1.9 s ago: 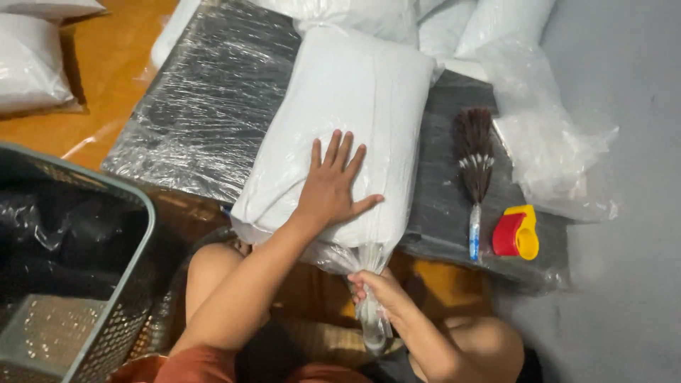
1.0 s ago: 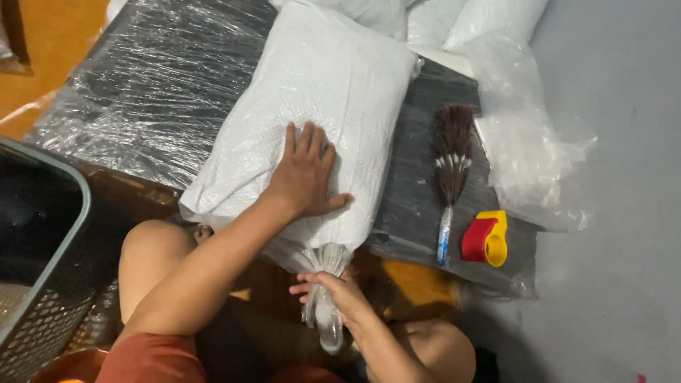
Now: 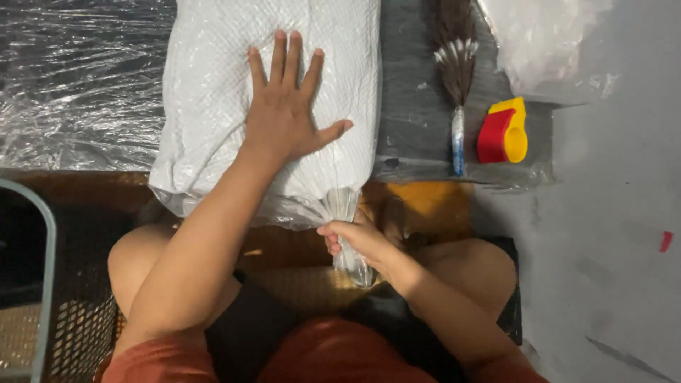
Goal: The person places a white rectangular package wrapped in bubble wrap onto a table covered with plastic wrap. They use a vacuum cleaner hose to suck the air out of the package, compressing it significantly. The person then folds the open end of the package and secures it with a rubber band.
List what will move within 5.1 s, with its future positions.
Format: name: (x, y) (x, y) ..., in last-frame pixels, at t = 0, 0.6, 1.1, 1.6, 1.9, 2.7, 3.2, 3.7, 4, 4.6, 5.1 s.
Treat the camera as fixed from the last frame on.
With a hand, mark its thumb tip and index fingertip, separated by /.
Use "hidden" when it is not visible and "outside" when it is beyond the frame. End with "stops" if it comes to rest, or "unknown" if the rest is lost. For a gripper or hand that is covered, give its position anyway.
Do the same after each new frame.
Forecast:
white pillow package in clear plastic bag: (271, 101) (277, 71) (280, 60) (286, 57) (285, 56) (284, 63) (283, 65) (282, 67) (283, 67) (279, 76) (280, 77)
left hand: (349, 117)/(316, 45) (345, 114)/(316, 43) (350, 119)/(319, 55) (291, 77)/(236, 23) (291, 76)/(232, 28) (291, 76)/(233, 33) (292, 77)/(236, 35) (292, 78)/(237, 37) stops

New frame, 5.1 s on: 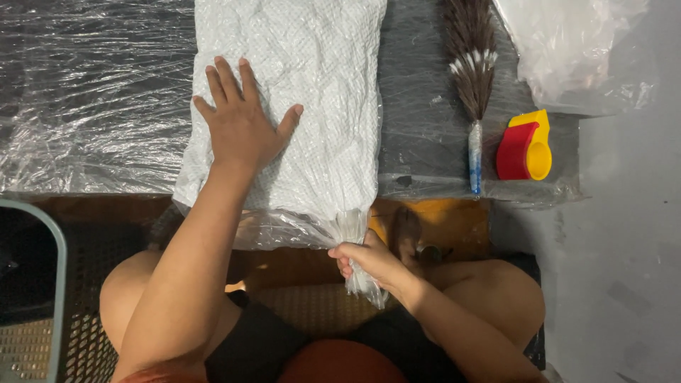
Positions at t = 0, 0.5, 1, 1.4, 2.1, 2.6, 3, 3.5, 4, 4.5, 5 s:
left hand: (296, 106)/(239, 63) (297, 107)/(241, 64) (297, 107)/(241, 65) (296, 107)/(241, 66) (302, 110)/(246, 71) (335, 123)/(303, 75) (331, 126)/(299, 74) (329, 130)/(294, 77) stops
right hand: (335, 254)/(339, 253) (334, 254)/(339, 255) (335, 253)/(341, 255) (336, 253)/(340, 255) (335, 245)/(353, 256) (339, 247)/(353, 256) (339, 250)/(340, 249) (336, 253)/(338, 243) (335, 255)/(337, 253) stops

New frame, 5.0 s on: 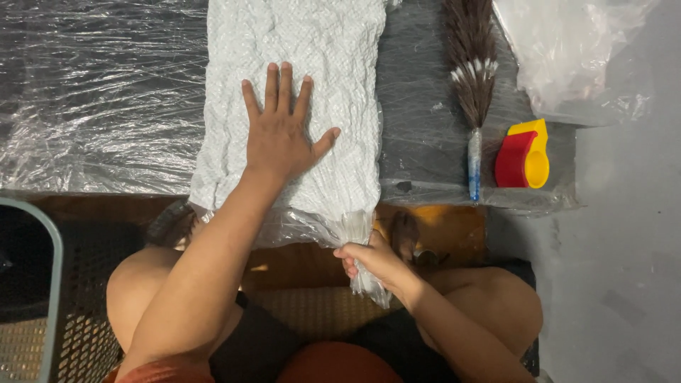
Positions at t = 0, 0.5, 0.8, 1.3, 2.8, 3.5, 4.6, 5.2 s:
white pillow package in clear plastic bag: (292, 106) (293, 102) (295, 98) (292, 91) (308, 85) (291, 102) (274, 110) (290, 136)
vacuum cleaner hose with gray nozzle: (373, 290) (375, 290) (375, 288) (377, 288) hidden (368, 273) (368, 267) (374, 266)
left hand: (336, 129)/(305, 78) (337, 129)/(306, 79) (340, 127)/(307, 83) (336, 124)/(306, 76) outside (342, 20)/outside outside (331, 108)/(294, 24)
right hand: (340, 253)/(340, 249) (342, 253)/(342, 247) (338, 248)/(354, 257) (345, 245)/(352, 246) (341, 251)/(333, 230) (341, 239)/(331, 228) (338, 235)/(338, 232) (339, 238)/(341, 235)

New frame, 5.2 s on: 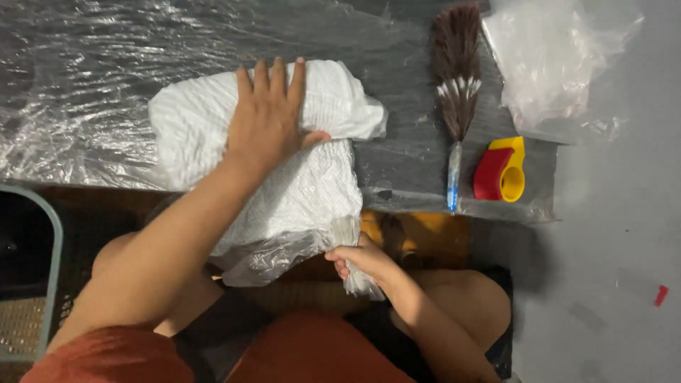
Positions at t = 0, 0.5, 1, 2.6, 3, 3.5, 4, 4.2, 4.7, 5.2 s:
white pillow package in clear plastic bag: (287, 160) (291, 156) (289, 158) (312, 125) (298, 129) (298, 127) (304, 133) (299, 134) (297, 136) (289, 137)
vacuum cleaner hose with gray nozzle: (365, 286) (371, 288) (371, 289) (364, 287) (368, 282) (369, 283) (368, 286) (367, 289) (349, 305) (334, 275)
left hand: (327, 135)/(294, 58) (328, 119)/(289, 58) (333, 119)/(295, 54) unknown
right hand: (332, 257)/(334, 254) (338, 258)/(340, 259) (337, 261)/(340, 260) (335, 242)/(338, 242) (335, 243)/(340, 248) (334, 241)/(339, 243) (334, 242)/(340, 245) (333, 240)/(340, 243) (323, 230)/(335, 243) (318, 220)/(325, 234)

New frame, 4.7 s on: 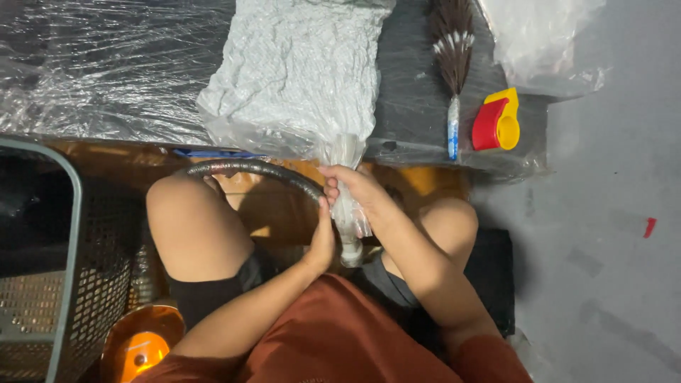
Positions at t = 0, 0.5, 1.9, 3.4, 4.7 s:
white pillow package in clear plastic bag: (298, 72) (291, 69) (298, 55) (309, 67) (313, 73)
vacuum cleaner hose with gray nozzle: (349, 239) (334, 208) (343, 216) (318, 186) (310, 186)
left hand: (321, 197)/(342, 194) (359, 214)/(343, 221) (360, 236)/(340, 231) (313, 155)/(323, 154) outside
right hand: (323, 166)/(335, 179) (318, 150)/(325, 166) (344, 106)/(337, 110) (368, 163)/(373, 171) (364, 163)/(379, 167)

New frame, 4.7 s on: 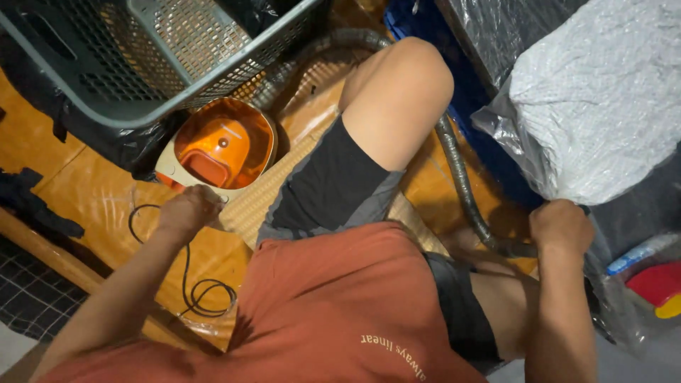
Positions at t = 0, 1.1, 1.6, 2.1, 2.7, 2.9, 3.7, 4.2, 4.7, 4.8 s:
white pillow package in clear plastic bag: (601, 106) (589, 100) (619, 89) outside (598, 82) (593, 76) (651, 88) (623, 85) (601, 95) (605, 97)
left hand: (215, 206)/(198, 200) (542, 105)/(516, 80) (541, 99)/(492, 94) outside (534, 84)/(489, 86) (572, 92)/(530, 76) (510, 143)/(492, 147) (553, 44)/(530, 48) (504, 105)/(495, 95) (508, 160)/(509, 158)
right hand: (549, 211)/(551, 224) (538, 216)/(527, 221) (559, 224)/(562, 223) (546, 212)/(539, 210) (495, 189)/(484, 185) (496, 192)/(491, 197) (558, 191)/(551, 194) (539, 184)/(528, 187) (532, 185)/(521, 195) (535, 184)/(526, 194)

